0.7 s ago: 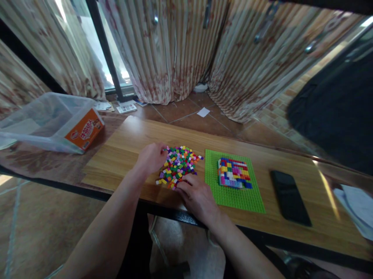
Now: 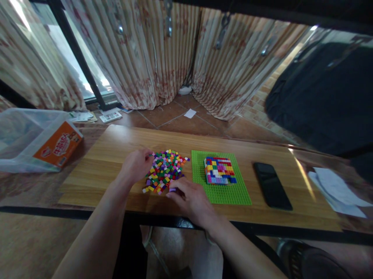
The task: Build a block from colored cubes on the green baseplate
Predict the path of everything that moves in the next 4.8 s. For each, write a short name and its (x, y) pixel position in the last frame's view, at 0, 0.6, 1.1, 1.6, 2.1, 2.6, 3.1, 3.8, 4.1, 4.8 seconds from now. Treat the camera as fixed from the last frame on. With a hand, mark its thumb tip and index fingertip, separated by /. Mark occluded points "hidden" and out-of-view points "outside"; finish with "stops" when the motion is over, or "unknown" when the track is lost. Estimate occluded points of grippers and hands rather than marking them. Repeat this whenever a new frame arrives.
light purple cube: (173, 190) (215, 166) (210, 170) (208, 170) (208, 173) hidden hidden hidden hidden hidden
left hand: (152, 157)/(154, 156) (154, 155)/(156, 155) (159, 154)/(160, 154) (158, 155)/(160, 155) (157, 155)/(159, 155) (142, 171)/(144, 174) (139, 168)/(147, 167) (140, 165)/(147, 162) (141, 165)/(147, 164) (147, 179)/(148, 179)
right hand: (168, 194)/(167, 192) (214, 170)/(211, 164) (213, 171)/(207, 170) (211, 170)/(208, 169) (209, 170)/(208, 174) (209, 172)/(210, 173) (211, 168)/(211, 167) (228, 158)/(226, 158) (226, 158)/(225, 159) (184, 181)/(179, 180)

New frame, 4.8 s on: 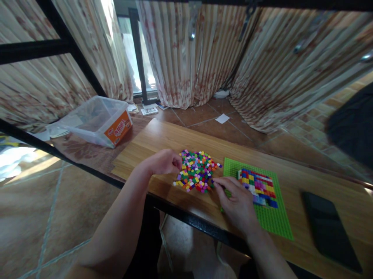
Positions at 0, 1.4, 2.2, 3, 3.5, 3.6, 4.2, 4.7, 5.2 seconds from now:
light purple cube: hidden (236, 176) (247, 184) stops
left hand: (179, 173)/(180, 173) (236, 181)/(238, 178) (240, 201)/(248, 185) (239, 202)/(244, 185) (239, 204)/(243, 184) (239, 204)/(243, 184) (240, 205)/(243, 183) (239, 205)/(243, 184) (217, 166)/(222, 158)
right hand: (217, 185)/(211, 183) (240, 179)/(235, 176) (251, 186)/(247, 185) (251, 185)/(248, 183) (252, 183)/(250, 183) (252, 183)/(250, 183) (249, 183)/(248, 181) (253, 183)/(249, 182) (256, 182)/(251, 177)

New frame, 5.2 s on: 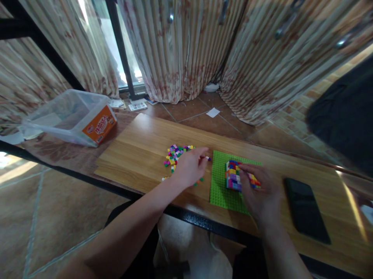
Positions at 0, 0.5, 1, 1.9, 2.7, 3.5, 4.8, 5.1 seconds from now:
yellow cube: hidden hidden hidden hidden hidden (269, 174) (253, 182) hidden
green cube: hidden hidden hidden hidden hidden (216, 168) (214, 168) (207, 165)
left hand: (205, 159)/(210, 152) (185, 142)/(187, 136) (185, 144)/(189, 139) (201, 162)/(203, 164) (215, 174)/(211, 172) (217, 171)/(217, 166) (215, 171)/(215, 169) (207, 169)/(209, 168)
right hand: (241, 173)/(237, 169) (194, 189)/(190, 183) (190, 179)/(186, 179) (204, 170)/(200, 165) (213, 172)/(212, 169) (272, 175)/(270, 169) (254, 187)/(255, 184) (263, 184)/(264, 181)

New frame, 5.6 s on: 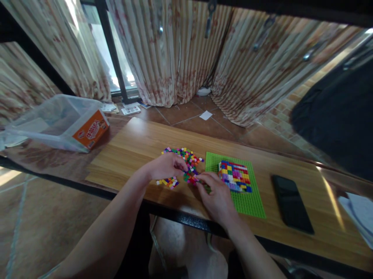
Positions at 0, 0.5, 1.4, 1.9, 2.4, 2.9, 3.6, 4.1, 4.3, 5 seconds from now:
yellow cube: hidden hidden hidden hidden (199, 170) (206, 173) (250, 190) (245, 188) stops
left hand: (183, 175)/(187, 175) (171, 169)/(177, 169) (172, 170)/(170, 174) (175, 170)/(176, 170) (201, 173)/(199, 171) (198, 176)/(197, 175) (185, 174)/(188, 178) stops
right hand: (199, 182)/(194, 179) (191, 180)/(187, 177) (191, 180)/(187, 178) (193, 178)/(188, 176) (197, 173)/(195, 172) (205, 175)/(204, 166) (252, 192)/(251, 190) (246, 189)/(245, 186) stops

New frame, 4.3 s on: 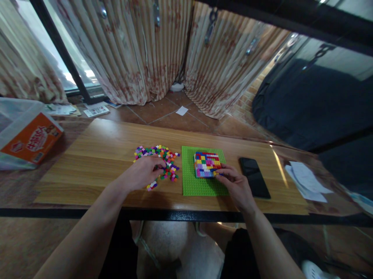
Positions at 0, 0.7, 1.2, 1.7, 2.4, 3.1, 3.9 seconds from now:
left hand: (163, 171)/(165, 174) (163, 171)/(164, 175) (145, 156)/(151, 158) (128, 159)/(136, 160) (130, 161)/(139, 161) (136, 156)/(139, 157) (166, 173)/(164, 169)
right hand: (217, 176)/(217, 173) (217, 175)/(218, 173) (227, 168)/(228, 165) (168, 176)/(163, 171) (166, 178)/(161, 178) (168, 177)/(163, 177) (169, 171)/(167, 171)

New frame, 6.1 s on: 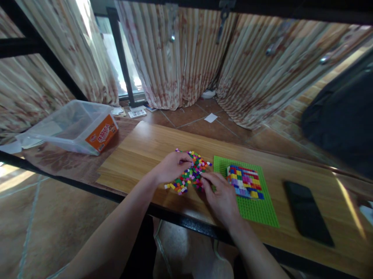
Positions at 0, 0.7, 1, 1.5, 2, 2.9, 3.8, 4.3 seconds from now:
light purple cube: hidden (221, 180) (254, 189) (251, 192) (251, 191) stops
left hand: (193, 166)/(194, 170) (225, 178)/(217, 186) (220, 173)/(216, 179) (221, 175)/(218, 179) (222, 176)/(217, 180) (224, 169)/(225, 175) (230, 180)/(232, 180) (230, 183)/(230, 182)
right hand: (204, 180)/(198, 177) (223, 185)/(221, 178) (257, 195)/(254, 189) (254, 196)/(251, 192) (252, 191)/(252, 191) (270, 186)/(270, 184) (250, 181)/(247, 177) (254, 187)/(249, 182)

